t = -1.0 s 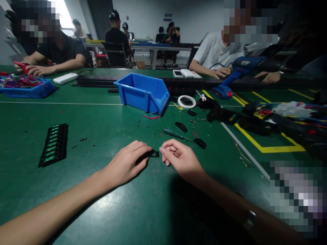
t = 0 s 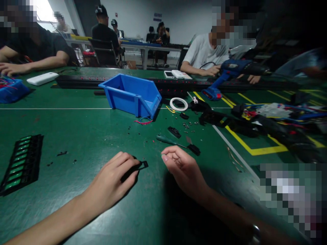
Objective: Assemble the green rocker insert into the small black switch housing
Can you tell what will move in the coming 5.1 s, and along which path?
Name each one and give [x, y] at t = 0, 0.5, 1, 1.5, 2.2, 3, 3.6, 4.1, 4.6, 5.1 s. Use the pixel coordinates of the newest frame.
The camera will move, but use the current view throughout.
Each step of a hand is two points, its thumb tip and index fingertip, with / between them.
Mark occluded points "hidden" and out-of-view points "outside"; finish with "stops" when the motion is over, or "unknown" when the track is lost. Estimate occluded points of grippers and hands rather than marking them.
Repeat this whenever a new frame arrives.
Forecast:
black rectangular bezel frame: [141, 165] [136, 159] [134, 153] [133, 155] [134, 154] [130, 155] stops
small black switch housing: [194, 149] [194, 149] [194, 149] [194, 149] [191, 148] [143, 189] [142, 175] stops
green rocker insert: [165, 157] [173, 155] [180, 154] hidden hidden [158, 174] [168, 175] hidden hidden hidden
left hand: [136, 173]/[143, 167] [130, 165]/[136, 160] [127, 162]/[134, 155] [126, 160]/[132, 156] [131, 170]/[138, 167] [150, 195]/[154, 184] [143, 181]/[146, 176] stops
right hand: [163, 157]/[162, 159] [167, 156]/[168, 161] [184, 151]/[182, 148] [197, 145]/[196, 136] [187, 153]/[186, 142] [157, 195]/[149, 182] [167, 181]/[175, 193] [170, 189]/[188, 198] [172, 187]/[192, 193] [169, 182]/[174, 182]

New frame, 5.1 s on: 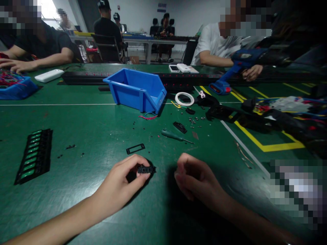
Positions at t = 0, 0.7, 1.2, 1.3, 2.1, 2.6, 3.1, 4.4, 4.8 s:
right hand: [175, 175]/[180, 175] [172, 170]/[167, 169] [171, 170]/[165, 173] [173, 167]/[164, 168] [174, 174]/[166, 155] [173, 175]/[164, 157] [173, 172]/[164, 157] [169, 178]/[167, 181] [169, 180]/[165, 178]

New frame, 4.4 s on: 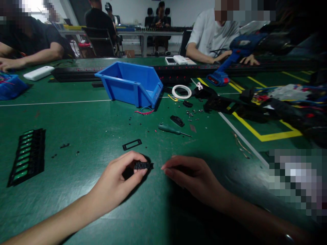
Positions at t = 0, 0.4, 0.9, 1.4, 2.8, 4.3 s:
small black switch housing: [143, 165] [143, 166] [143, 165] [144, 168] [150, 177] [148, 171]
green rocker insert: hidden hidden [160, 159] [150, 156] [150, 156] [146, 163]
left hand: [146, 170]/[148, 164] [146, 170]/[147, 165] [146, 169]/[147, 165] [145, 171]/[146, 165] [149, 182]/[155, 160] [139, 166]/[147, 170]
right hand: [165, 172]/[164, 175] [165, 174]/[162, 172] [167, 169]/[164, 169] [166, 168]/[163, 167] [162, 182]/[157, 185] [162, 192]/[149, 184]

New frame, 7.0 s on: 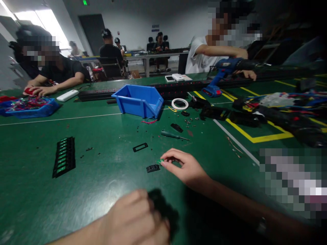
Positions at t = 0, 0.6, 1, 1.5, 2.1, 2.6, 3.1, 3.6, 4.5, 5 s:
small black switch housing: [153, 168] [151, 152] [146, 150] stops
green rocker insert: [160, 161] [157, 141] [156, 143] [154, 146] [149, 151] stops
left hand: outside/[170, 231] [150, 155]/[150, 153] [147, 153]/[152, 148] [148, 153]/[153, 148] [149, 155]/[153, 149] [149, 154]/[154, 147] [149, 154]/[154, 148] [147, 150]/[154, 148] [149, 154]/[154, 147] [149, 155]/[154, 147]
right hand: [163, 163]/[161, 162] [158, 142]/[158, 141] [158, 143]/[157, 144] [155, 144]/[156, 147] [152, 150]/[154, 152] stops

